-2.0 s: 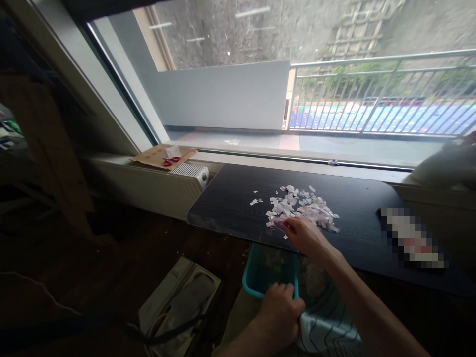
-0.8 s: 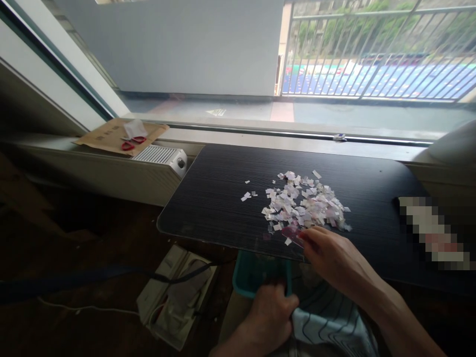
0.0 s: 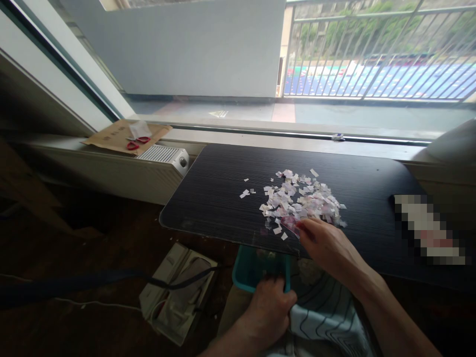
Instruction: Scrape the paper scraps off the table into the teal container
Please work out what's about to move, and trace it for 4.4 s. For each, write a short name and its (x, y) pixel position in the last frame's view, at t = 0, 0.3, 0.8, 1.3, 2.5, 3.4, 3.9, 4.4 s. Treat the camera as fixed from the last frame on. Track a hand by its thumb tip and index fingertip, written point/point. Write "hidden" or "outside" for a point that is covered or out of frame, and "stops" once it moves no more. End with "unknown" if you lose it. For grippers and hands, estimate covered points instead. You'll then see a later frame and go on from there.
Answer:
teal plastic container: (261, 271) (262, 271) (262, 271) (238, 272) (278, 281) (273, 275) stops
translucent pink scraper: (292, 226) (289, 226) (290, 231) (285, 233) (309, 241) (295, 228) (293, 237) (325, 238)
bin with striped liner: (329, 307) (328, 308) (328, 308) (307, 300) (350, 326) (342, 317) stops
left hand: (283, 310)/(288, 307) (283, 311)/(288, 307) (284, 311)/(290, 308) (262, 317)/(267, 314) (310, 356)/(304, 342) (302, 341)/(299, 330) (299, 338)/(297, 328) (301, 335)/(298, 327)
right hand: (302, 231)/(300, 238) (300, 229)/(298, 238) (302, 237)/(297, 241) (299, 239)/(294, 243) (325, 249)/(316, 250) (308, 239)/(302, 242) (307, 244)/(304, 251) (334, 248)/(328, 247)

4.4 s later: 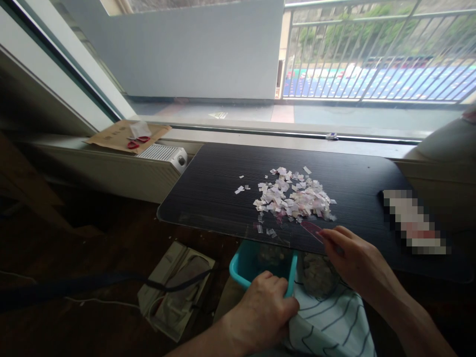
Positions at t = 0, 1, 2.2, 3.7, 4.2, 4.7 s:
translucent pink scraper: (314, 231) (282, 245) (295, 234) (305, 169) (301, 184) (344, 213)
bin with striped liner: (327, 304) (323, 304) (322, 303) hidden hidden (320, 280)
right hand: (321, 239)/(316, 239) (296, 251)/(288, 255) (310, 242)/(301, 243) (309, 177)/(296, 177) (316, 187)/(305, 186) (355, 223)/(347, 216)

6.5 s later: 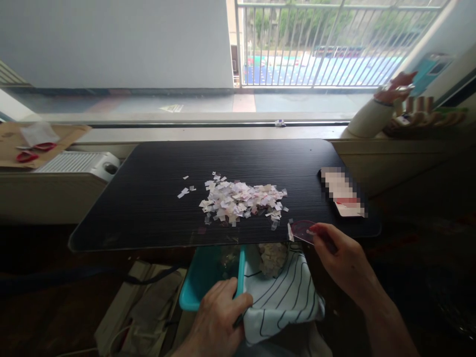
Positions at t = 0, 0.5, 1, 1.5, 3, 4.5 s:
teal plastic container: (213, 278) (213, 279) (214, 280) (220, 279) (247, 271) (248, 270)
translucent pink scraper: (303, 231) (304, 229) (305, 235) (294, 224) (282, 230) (282, 222)
bin with striped liner: (281, 289) (284, 290) (286, 293) (292, 295) (314, 302) (313, 299)
left hand: (244, 309)/(249, 311) (245, 314)/(251, 316) (247, 315)/(251, 318) (250, 317)/(256, 319) (275, 323)/(272, 318) (276, 323)/(272, 317)
right hand: (314, 236)/(308, 229) (317, 236)/(312, 229) (320, 240)/(314, 235) (306, 230)/(300, 223) (294, 232)/(288, 228) (291, 230)/(286, 226)

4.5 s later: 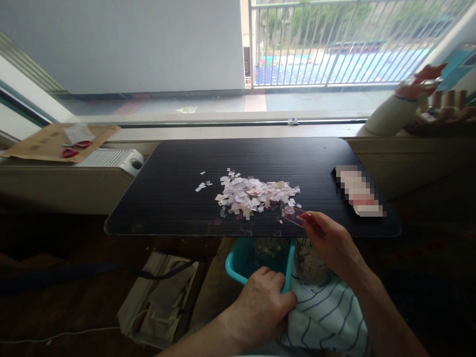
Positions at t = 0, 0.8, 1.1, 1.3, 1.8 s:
translucent pink scraper: (295, 216) (291, 234) (285, 229) (300, 224) (306, 210)
right hand: (304, 224)/(299, 220) (304, 236)/(299, 233) (297, 235)/(292, 232) (314, 230)/(310, 226) (316, 217)/(311, 213)

